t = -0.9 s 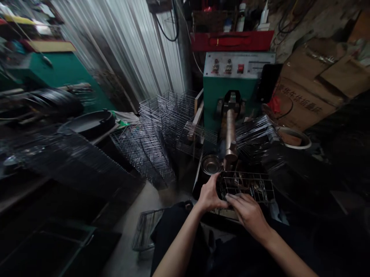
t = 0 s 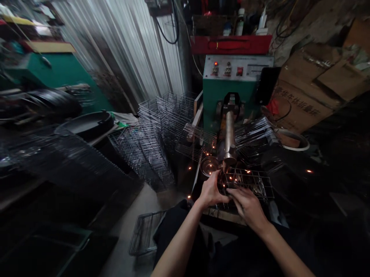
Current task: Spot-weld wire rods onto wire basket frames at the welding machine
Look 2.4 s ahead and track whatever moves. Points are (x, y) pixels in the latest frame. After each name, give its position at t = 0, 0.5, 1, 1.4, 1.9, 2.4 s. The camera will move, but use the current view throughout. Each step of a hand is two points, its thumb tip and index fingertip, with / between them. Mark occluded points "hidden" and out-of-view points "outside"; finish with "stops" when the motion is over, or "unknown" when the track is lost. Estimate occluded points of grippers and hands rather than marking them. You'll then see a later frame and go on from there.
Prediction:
wire basket: (246, 187) (241, 179) (237, 174) stops
left hand: (228, 199)/(222, 170) (227, 186)/(221, 164) (226, 179)/(218, 157) (225, 179)/(218, 157) (225, 179)/(218, 157) (223, 178)/(215, 160)
right hand: (234, 195)/(226, 190) (231, 183)/(228, 178) (232, 174)/(232, 174) (233, 173)/(233, 174) (248, 181)/(247, 179) outside

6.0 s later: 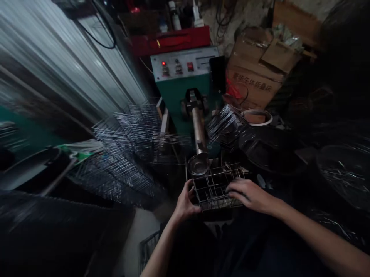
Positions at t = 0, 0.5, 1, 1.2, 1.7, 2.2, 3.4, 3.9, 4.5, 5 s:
wire basket: (220, 189) (214, 188) (212, 189) (212, 188) (209, 183) (204, 176) (201, 167) (218, 186) (207, 192) (210, 190)
left hand: (204, 208)/(194, 179) (202, 210)/(189, 184) (202, 211)/(188, 184) (201, 208)/(187, 182) (199, 200)/(187, 178) (196, 190)/(185, 170) (196, 184)/(189, 167) unknown
right hand: (229, 193)/(225, 194) (224, 194)/(215, 191) (225, 195)/(214, 192) (222, 194)/(212, 190) (217, 186)/(211, 185) (212, 174)/(212, 175) (225, 172)/(224, 173) (239, 186)/(238, 187) (212, 207)/(211, 209) (220, 197)/(215, 198)

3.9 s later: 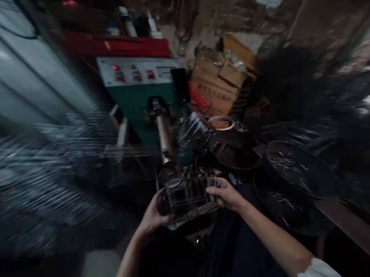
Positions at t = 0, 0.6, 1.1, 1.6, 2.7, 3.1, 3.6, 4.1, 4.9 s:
wire basket: (188, 194) (178, 203) (182, 201) (185, 199) (179, 187) (179, 184) (174, 181) (178, 181) (185, 209)
short wire rods: hidden (177, 216) hidden hidden hidden hidden hidden (216, 173) hidden
right hand: (208, 189)/(208, 190) (183, 218)/(181, 221) (192, 205)/(188, 208) (194, 204)/(185, 204) (185, 184)/(184, 186) (185, 180)/(185, 180) (185, 174)/(184, 176) (211, 179)/(216, 175) (189, 211)/(188, 213)

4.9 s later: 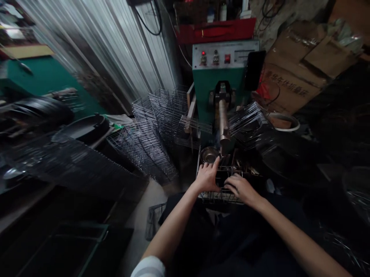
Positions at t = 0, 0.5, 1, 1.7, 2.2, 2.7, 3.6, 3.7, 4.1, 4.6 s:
wire basket: (223, 183) (227, 176) (226, 169) (220, 160) (221, 158) (222, 165) (224, 178) (226, 176) (226, 173) (225, 170)
left hand: (219, 190)/(218, 156) (222, 183)/(215, 147) (225, 175)/(214, 140) (218, 161)/(212, 130) (214, 163)/(206, 132) unknown
right hand: (226, 186)/(224, 187) (232, 181)/(223, 177) (231, 172)/(224, 169) (230, 158)/(228, 158) (238, 158)/(234, 158) (272, 178)/(279, 177) (230, 183)/(224, 182) (232, 182)/(224, 179) (234, 180)/(224, 175) (232, 175)/(223, 170)

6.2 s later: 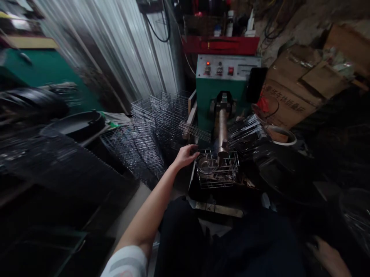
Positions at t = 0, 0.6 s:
right hand: (309, 238)/(310, 240) (228, 146)/(231, 148)

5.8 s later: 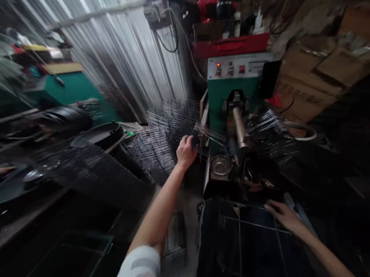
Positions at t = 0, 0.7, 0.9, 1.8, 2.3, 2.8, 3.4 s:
flat wire grid frame: (254, 239) (262, 236) (262, 236) (262, 236) (262, 236) (262, 236) (271, 249)
small wire side panel: hidden (212, 140) (211, 143) (205, 161) (189, 180) (229, 217) (231, 215)
small wire side panel: hidden (285, 120) (284, 121) (280, 136) (311, 172) (313, 224) (306, 231)
left hand: (197, 145)/(194, 136) (208, 134)/(209, 134) (205, 134)/(207, 131) (200, 155)/(203, 153) (190, 184)/(190, 181) (231, 233)/(237, 225) (236, 228)/(234, 215)
right hand: (265, 202)/(265, 205) (293, 134)/(291, 133) (294, 131)/(293, 132) (298, 149)/(289, 148) (349, 193)/(331, 185) (308, 232)/(298, 220) (308, 237)/(294, 218)

